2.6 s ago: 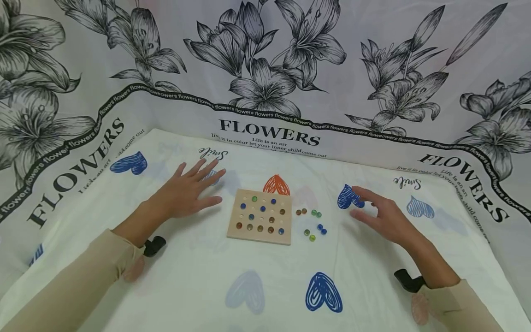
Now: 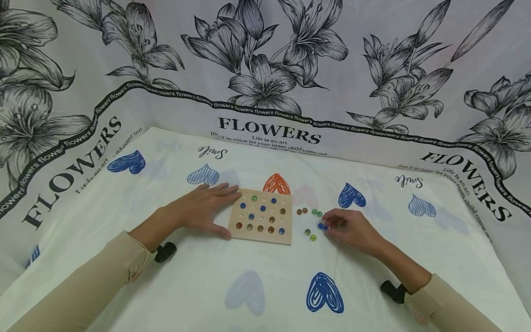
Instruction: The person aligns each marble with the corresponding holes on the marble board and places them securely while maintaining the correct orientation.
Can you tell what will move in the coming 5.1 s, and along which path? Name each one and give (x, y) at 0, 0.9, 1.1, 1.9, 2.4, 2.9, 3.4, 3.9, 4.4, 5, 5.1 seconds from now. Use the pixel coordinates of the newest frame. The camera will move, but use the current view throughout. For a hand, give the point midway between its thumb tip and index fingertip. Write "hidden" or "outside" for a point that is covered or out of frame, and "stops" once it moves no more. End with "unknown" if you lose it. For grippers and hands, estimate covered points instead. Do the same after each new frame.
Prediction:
blue marble: (325, 228) (295, 218) (289, 219) (283, 219) stops
green marble: (319, 214) (319, 214) (319, 214) (319, 214) (319, 214) (319, 214) (320, 214) (317, 205) (303, 199) (286, 196) (285, 197)
right hand: (319, 227) (288, 219) (282, 222) (276, 221) (281, 218) (312, 206) (313, 215) (312, 209) (296, 201) (279, 198) (277, 199)

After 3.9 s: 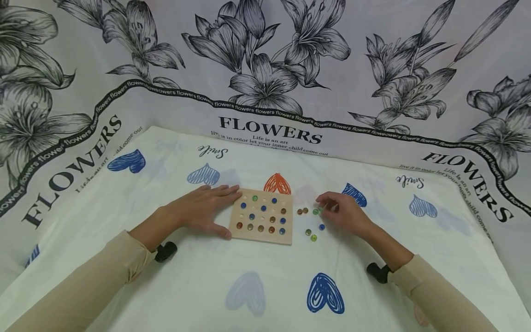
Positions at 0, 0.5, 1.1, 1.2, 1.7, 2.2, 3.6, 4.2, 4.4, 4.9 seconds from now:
green marble: (318, 205) (304, 200) (287, 196) (285, 197) (284, 200) stops
blue marble: (322, 227) (322, 227) (322, 227) (322, 227) (322, 227) (322, 227) (321, 226) (309, 215) (301, 211) (282, 205)
right hand: (313, 209) (297, 201) (280, 198) (278, 199) (277, 201) (290, 198) (315, 226) (302, 215) (294, 210) (276, 206)

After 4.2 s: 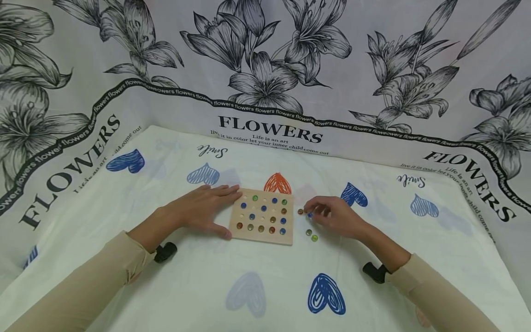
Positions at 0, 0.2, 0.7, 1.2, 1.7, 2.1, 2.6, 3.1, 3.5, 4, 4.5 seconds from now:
blue marble: (309, 215) (301, 211) (283, 205) (276, 207) stops
green marble: hidden hidden hidden hidden hidden hidden hidden (316, 211) (314, 210) (301, 207) (281, 209)
right hand: (303, 215) (294, 210) (276, 206) (269, 208) (267, 210) (276, 202) (305, 202) (308, 211) (306, 211) (294, 208) (274, 211)

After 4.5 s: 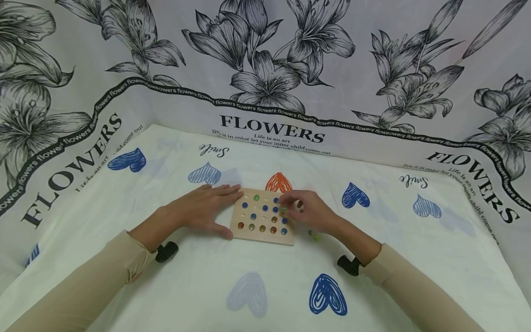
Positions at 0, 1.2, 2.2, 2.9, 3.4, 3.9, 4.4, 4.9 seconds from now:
green marble: (283, 209) (264, 217) stops
amber marble: (308, 210) (308, 210) (308, 210) (308, 209) (303, 201) (288, 195) (272, 194) (268, 197)
right hand: (275, 211) (256, 217) (297, 203) (300, 210) (294, 201) (279, 196) (264, 196) (258, 198)

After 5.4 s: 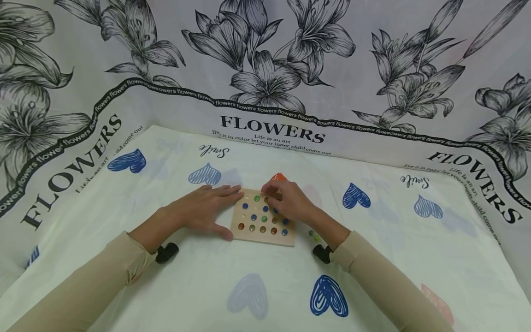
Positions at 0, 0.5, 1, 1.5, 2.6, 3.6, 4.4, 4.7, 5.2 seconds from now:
reddish amber marble: (302, 212) (302, 212) (302, 212) (302, 212) (291, 196) (258, 202) (254, 206) stops
right hand: (259, 196) (281, 189) (294, 202) (295, 211) (280, 196) (250, 202) (247, 204) (256, 200) (284, 207)

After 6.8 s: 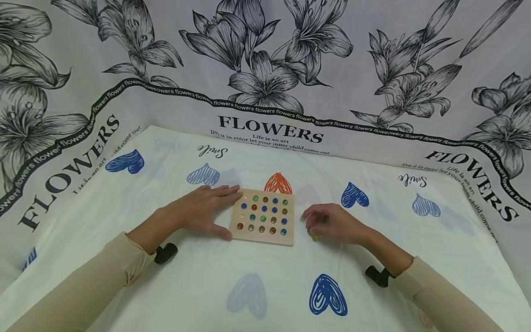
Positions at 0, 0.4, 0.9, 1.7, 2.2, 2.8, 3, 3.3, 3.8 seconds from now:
clear gray marble: (309, 231) (309, 231) (297, 220) (272, 214) (255, 212) (245, 212) (242, 213) stops
right hand: (300, 227) (298, 228) (290, 222) (265, 216) (248, 213) (238, 214) (235, 215) (233, 213) (240, 210)

